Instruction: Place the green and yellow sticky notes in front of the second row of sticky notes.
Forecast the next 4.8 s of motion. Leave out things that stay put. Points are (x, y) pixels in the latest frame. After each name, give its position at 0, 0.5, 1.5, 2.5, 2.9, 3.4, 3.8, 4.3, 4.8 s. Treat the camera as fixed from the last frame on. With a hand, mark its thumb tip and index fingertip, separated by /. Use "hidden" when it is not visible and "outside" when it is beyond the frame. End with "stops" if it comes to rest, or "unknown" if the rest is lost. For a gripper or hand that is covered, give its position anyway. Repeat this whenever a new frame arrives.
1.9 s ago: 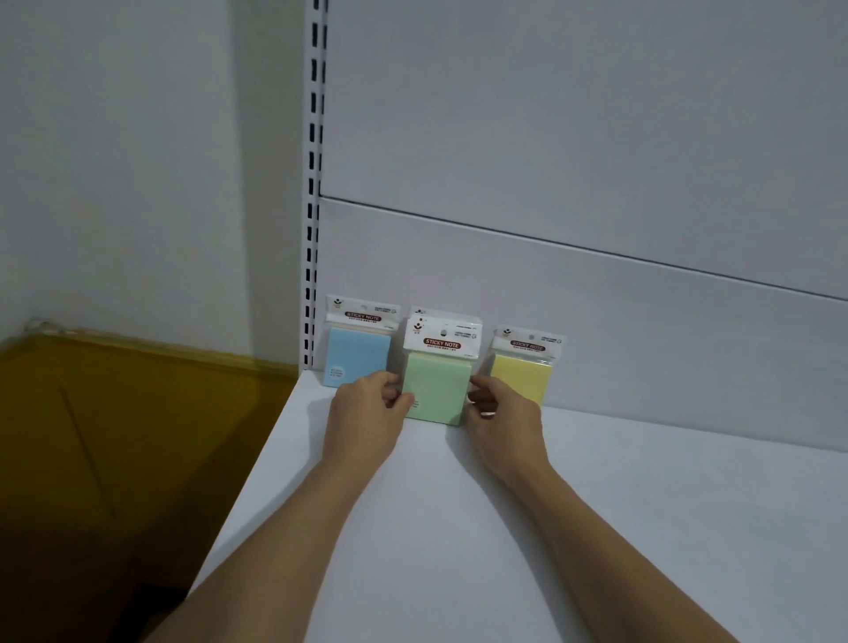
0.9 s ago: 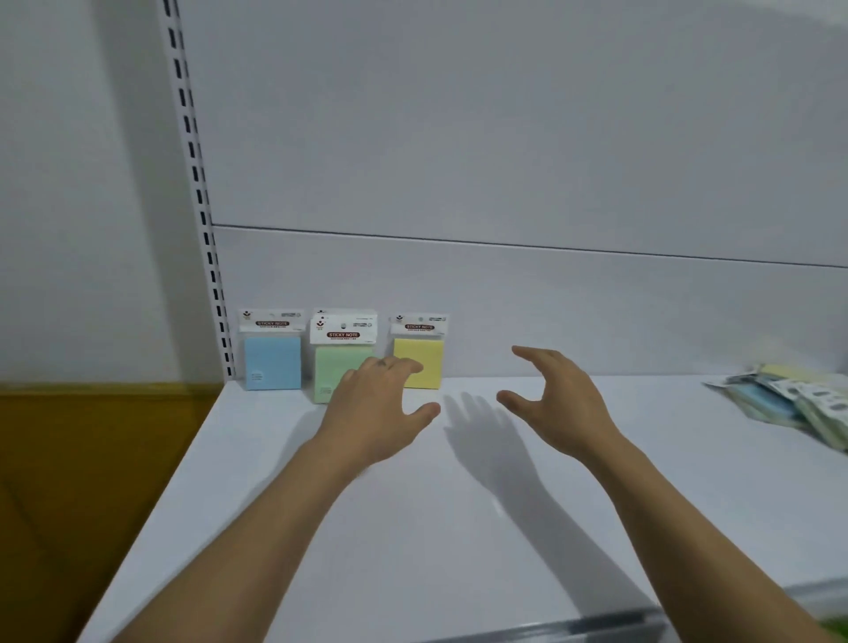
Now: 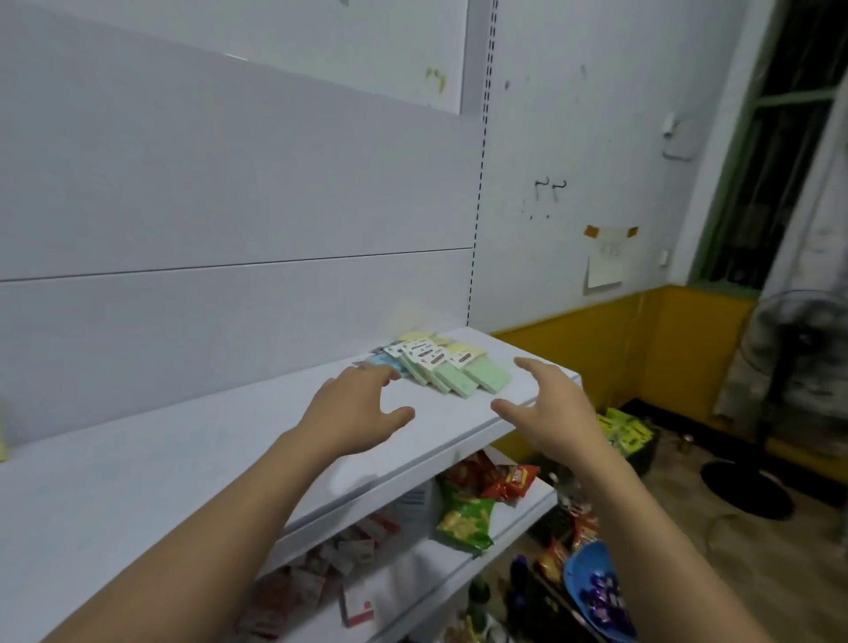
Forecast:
yellow sticky note pack: (413, 338) (413, 338) (413, 338) (414, 336) (423, 329) (460, 308) (460, 316) (447, 309) (411, 299)
green sticky note pack: hidden hidden (436, 381) (436, 381) (436, 381) (427, 371) (420, 362) (408, 338) (349, 309)
left hand: (416, 402)/(403, 366) (427, 377)/(416, 351) (417, 336)/(406, 324) (422, 349)/(403, 339) (435, 350)/(413, 348) (459, 368)/(424, 379) (441, 366)/(418, 374) (404, 341)/(393, 335) (346, 317)/(338, 312)
right hand: (491, 397)/(516, 353) (506, 378)/(531, 338) (476, 335)/(486, 318) (414, 330)/(424, 328) (426, 332)/(432, 315) (461, 315)/(471, 309) (462, 322)/(471, 317) (450, 315)/(451, 303) (415, 308)/(417, 298)

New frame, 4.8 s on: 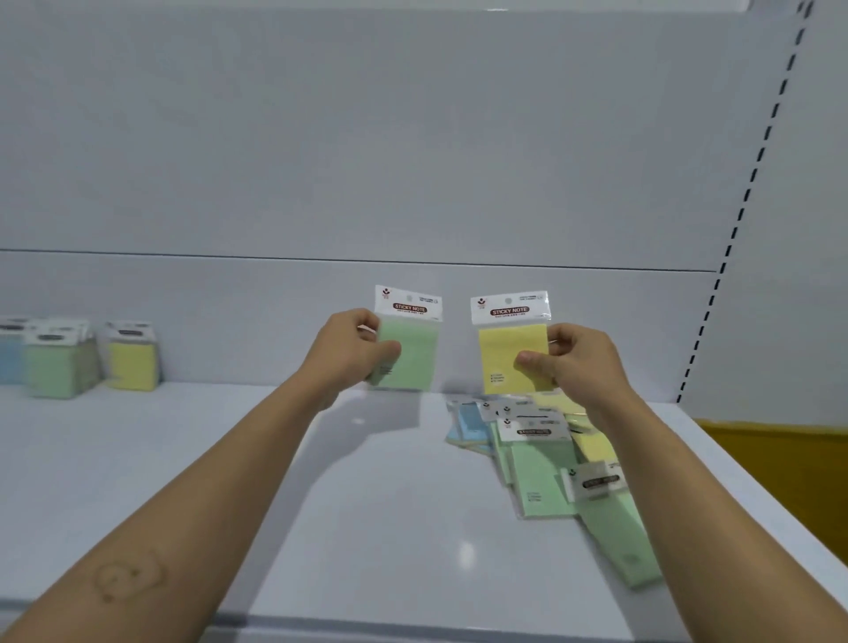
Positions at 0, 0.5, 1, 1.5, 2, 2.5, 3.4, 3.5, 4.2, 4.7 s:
yellow sticky note pack: (513, 345) (332, 326) (114, 338) outside (64, 393) (121, 357) (118, 356) (118, 356) (128, 356) (134, 356)
green sticky note pack: (405, 339) (215, 346) outside outside outside outside (39, 369) (40, 368) (49, 368) (50, 366)
left hand: (394, 349)/(386, 341) (198, 360)/(182, 353) outside outside outside outside (19, 374)/(18, 369) (18, 373)/(16, 370) (29, 388)/(23, 368) (32, 384)/(21, 367)
right hand: (517, 360)/(526, 346) (342, 344)/(353, 332) (134, 364)/(144, 349) (18, 409)/(27, 399) (78, 414)/(94, 406) (132, 375)/(140, 369) (133, 370)/(147, 352) (133, 369)/(151, 350) (126, 384)/(156, 361) (134, 384)/(156, 368)

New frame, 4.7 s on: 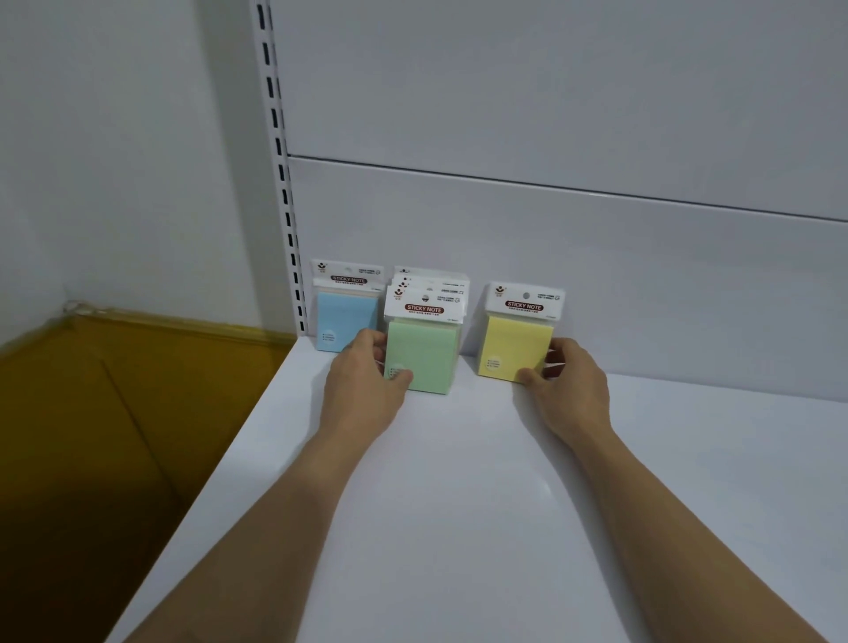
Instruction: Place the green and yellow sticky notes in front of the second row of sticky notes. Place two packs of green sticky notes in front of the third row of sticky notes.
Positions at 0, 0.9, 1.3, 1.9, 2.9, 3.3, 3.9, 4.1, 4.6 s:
left hand: (410, 367)/(388, 341) (461, 354)/(429, 319) (746, 405)/(701, 331) outside outside outside outside outside outside
right hand: (524, 373)/(537, 350) (572, 361)/(612, 310) outside outside outside outside outside outside outside

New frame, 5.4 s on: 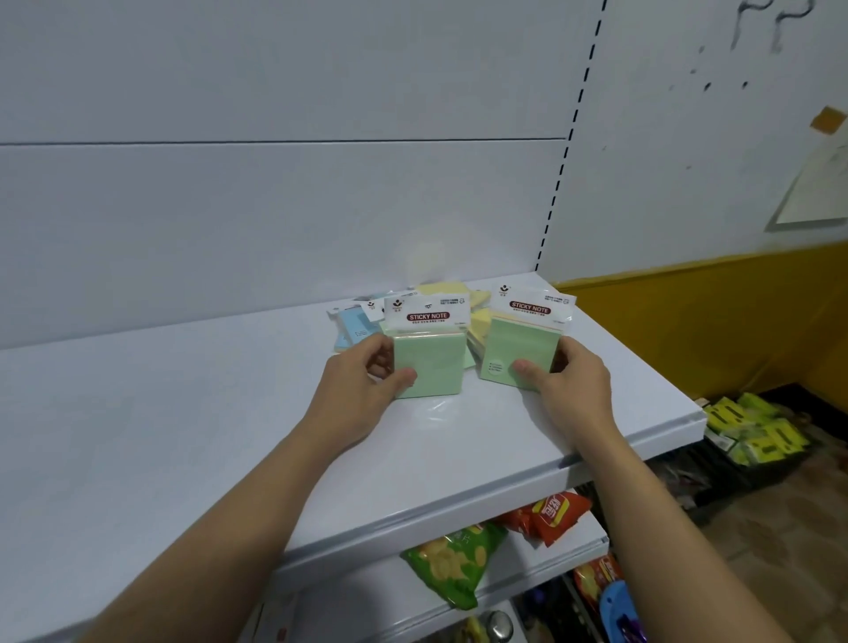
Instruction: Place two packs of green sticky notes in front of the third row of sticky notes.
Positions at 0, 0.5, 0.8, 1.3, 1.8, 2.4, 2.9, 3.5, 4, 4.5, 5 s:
green sticky note pack: (428, 347) (432, 342) (410, 332) (80, 334) outside hidden outside outside outside outside outside
green sticky note pack: (523, 338) (522, 339) (519, 335) (290, 303) outside outside outside outside outside outside outside
left hand: (410, 374)/(406, 360) (413, 366)/(416, 351) (387, 359)/(387, 346) (76, 380)/(63, 363) outside unknown
right hand: (519, 361)/(530, 341) (526, 359)/(530, 339) (521, 356)/(522, 340) (302, 343)/(293, 322) outside outside outside outside outside outside outside

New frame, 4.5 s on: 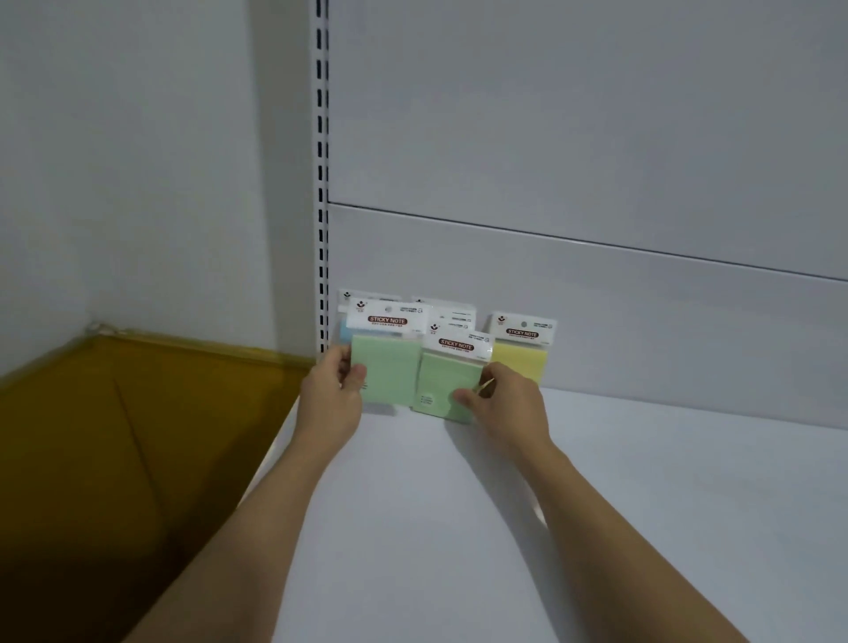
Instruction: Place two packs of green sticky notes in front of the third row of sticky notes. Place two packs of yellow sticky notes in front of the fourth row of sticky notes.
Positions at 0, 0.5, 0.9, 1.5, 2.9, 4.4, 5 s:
green sticky note pack: (386, 353) (405, 368) (418, 370) (427, 366) (529, 406) hidden hidden
green sticky note pack: (450, 375) (449, 372) (457, 375) (439, 324) hidden hidden hidden
left hand: (358, 366)/(364, 355) (382, 385)/(381, 372) (401, 389)/(392, 377) (414, 382)/(401, 379) outside outside outside
right hand: (456, 391)/(471, 384) (448, 398)/(457, 383) (453, 402)/(456, 381) (448, 404)/(443, 389) outside outside outside

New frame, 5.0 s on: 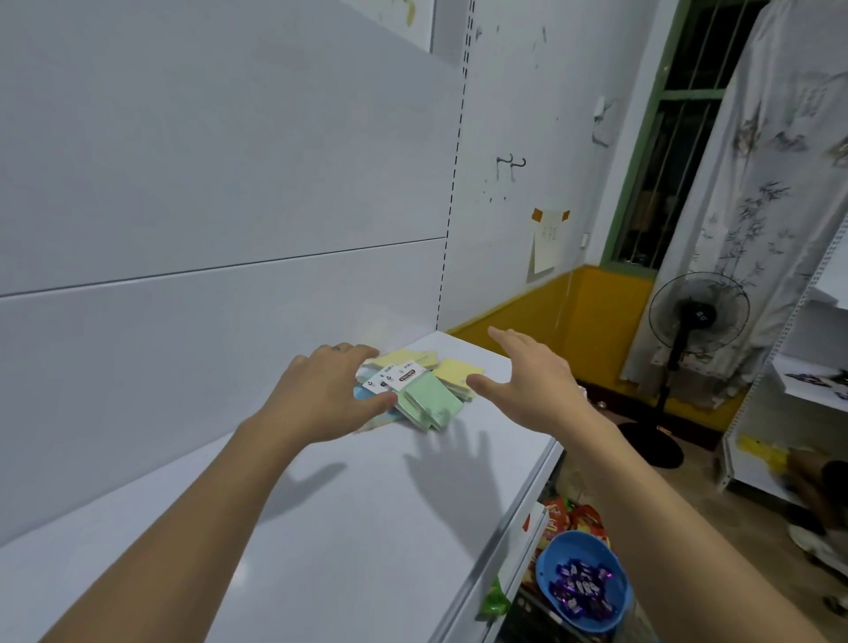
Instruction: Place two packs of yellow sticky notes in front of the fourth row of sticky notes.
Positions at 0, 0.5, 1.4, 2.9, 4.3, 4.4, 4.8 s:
yellow sticky note pack: (399, 358) (399, 358) (416, 355) (456, 355) (430, 366) (424, 360) (378, 336)
yellow sticky note pack: (457, 374) (457, 374) (464, 372) (478, 372) (474, 352) (474, 349) (448, 317)
left hand: (396, 387)/(381, 342) (432, 353)/(410, 320) (433, 371)/(403, 349) (465, 363)/(426, 330) (422, 383)/(418, 375) (418, 378)/(412, 370) (372, 360)/(363, 348)
right hand: (467, 371)/(489, 321) (481, 341)/(489, 312) (465, 365)/(464, 371) (470, 366)/(469, 363) (476, 365)/(477, 350) (474, 362)/(476, 348) (449, 330)/(455, 316)

